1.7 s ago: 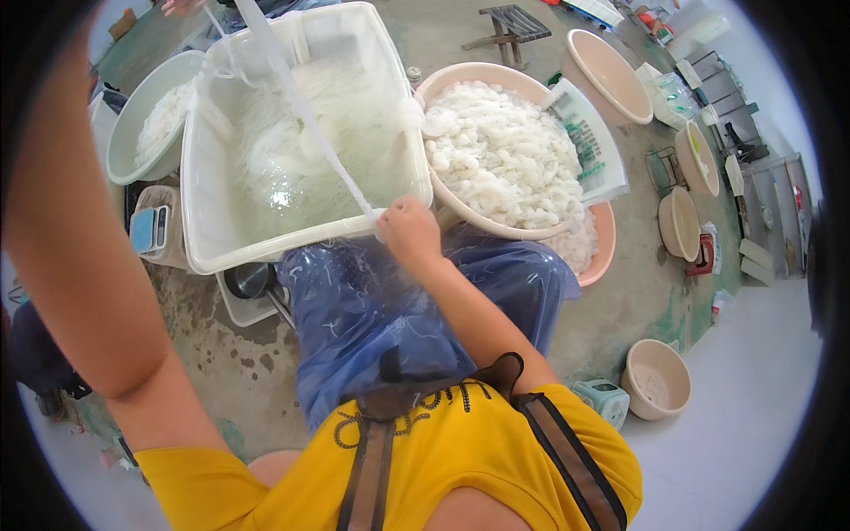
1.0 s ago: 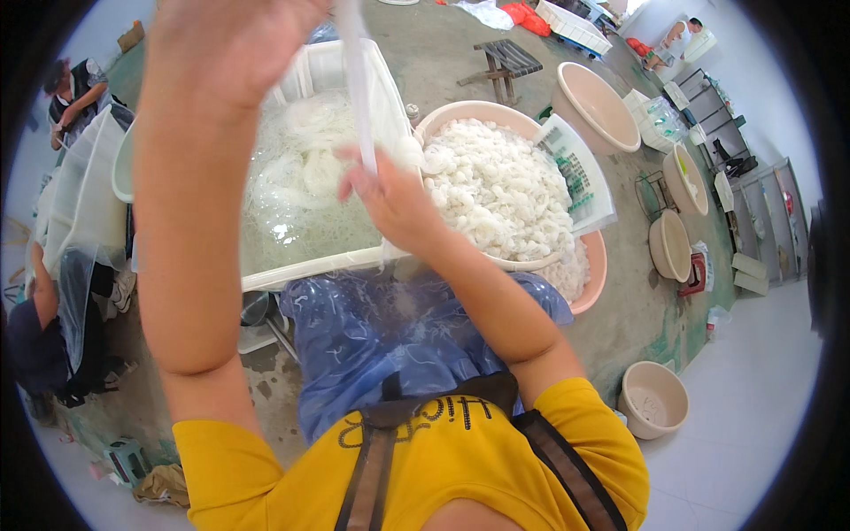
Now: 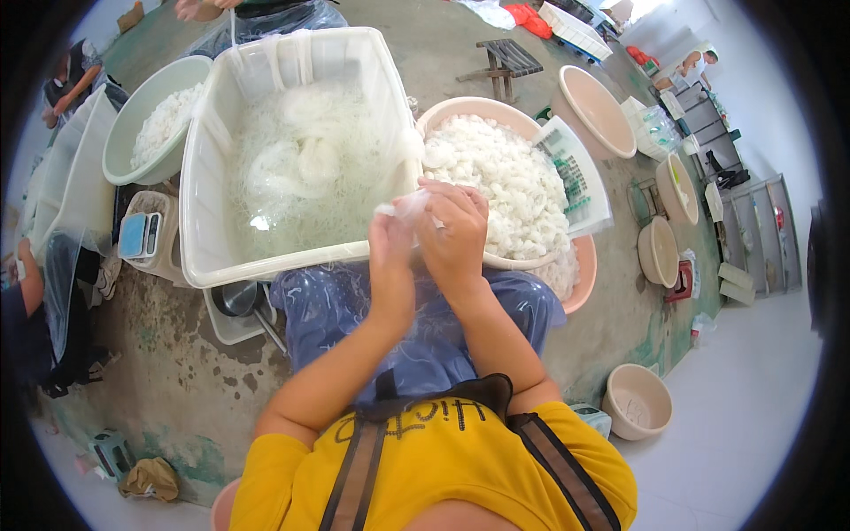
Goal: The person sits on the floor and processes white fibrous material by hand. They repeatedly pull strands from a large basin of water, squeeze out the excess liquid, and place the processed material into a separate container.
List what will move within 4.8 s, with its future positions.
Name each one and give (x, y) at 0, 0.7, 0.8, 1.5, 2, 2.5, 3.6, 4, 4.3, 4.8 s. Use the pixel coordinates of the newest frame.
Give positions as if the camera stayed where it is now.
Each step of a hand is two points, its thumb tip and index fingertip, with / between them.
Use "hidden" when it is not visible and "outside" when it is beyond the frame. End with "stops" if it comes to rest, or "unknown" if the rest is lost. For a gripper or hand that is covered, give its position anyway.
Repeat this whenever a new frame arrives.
bunch of translucent white noodle strands: (409, 206) (456, 208) (505, 200) (406, 182) (360, 177) (266, 190) (369, 168) (266, 100) (200, 159) (325, 120)
left hand: (408, 222)/(408, 202) (427, 194)/(446, 191) (419, 217)/(451, 219) unknown
right hand: (410, 204)/(415, 200) (470, 208)/(469, 195) (529, 171)/(504, 152) (390, 247)/(402, 246) (394, 185)/(392, 175) (312, 264)/(323, 256) (366, 172)/(352, 153) (414, 228)/(402, 226) (427, 222)/(422, 213) (360, 219)/(360, 202)

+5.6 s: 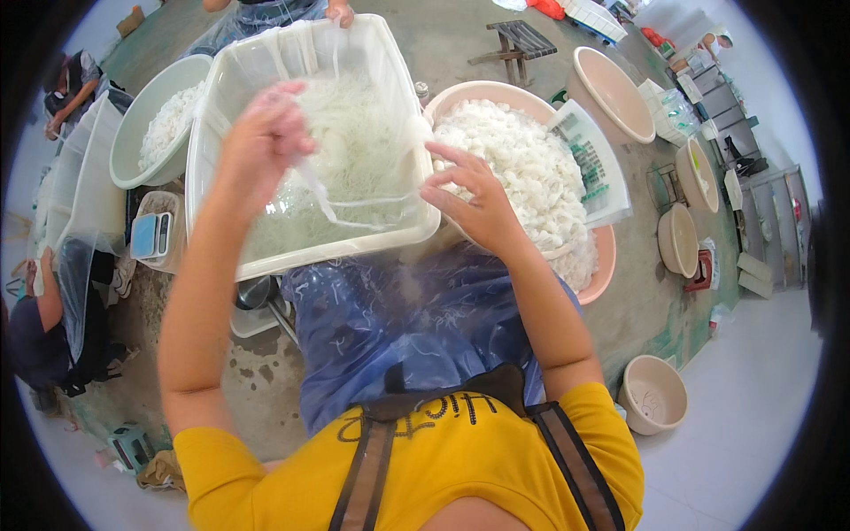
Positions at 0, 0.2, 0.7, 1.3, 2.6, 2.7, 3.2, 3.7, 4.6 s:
bunch of translucent white noodle strands: (313, 183) (390, 153) (410, 176) (494, 194) (474, 198) (476, 189) (546, 193) (536, 207) hidden
left hand: (285, 96)/(302, 86) (383, 102)/(401, 102) (328, 109)/(358, 105) (461, 219)/(455, 193) (469, 213)/(467, 200) (465, 191)/(476, 185) (484, 225)/(498, 218) (241, 77)/(281, 71) (228, 235)/(226, 236)
right hand: (430, 193)/(430, 185) (413, 152)/(412, 140) (387, 189)/(388, 180) (496, 181)/(487, 180) (488, 224)/(491, 209) (484, 217)/(490, 197) (605, 147)/(568, 121) (557, 183)/(550, 175) (487, 169)/(492, 145)

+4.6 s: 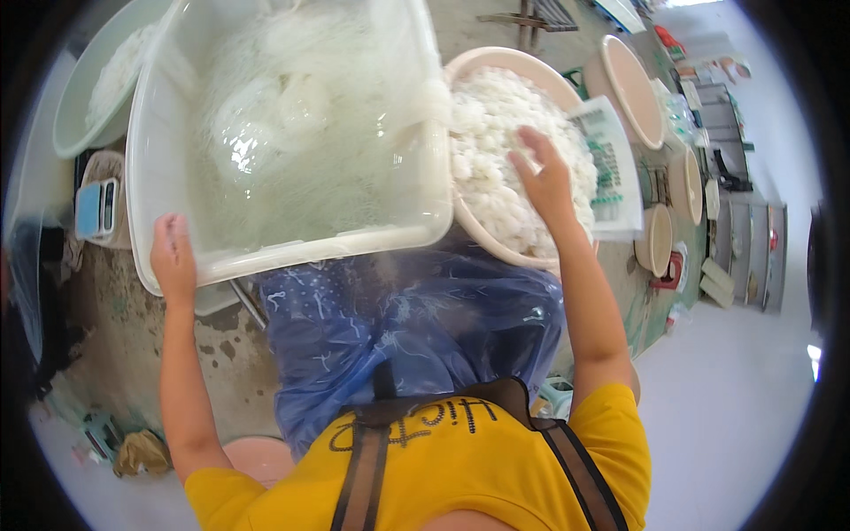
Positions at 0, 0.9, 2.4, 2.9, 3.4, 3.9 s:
left hand: (179, 220)/(177, 217) (196, 217)/(190, 217) (252, 161)/(259, 161) (282, 184)/(273, 175) (289, 192)/(278, 184) (346, 161)/(358, 149)
right hand: (511, 159)/(522, 131) (420, 215)/(418, 207) (533, 244)/(546, 221) (553, 241)/(580, 228) (517, 170)/(567, 162) (478, 197)/(466, 159)

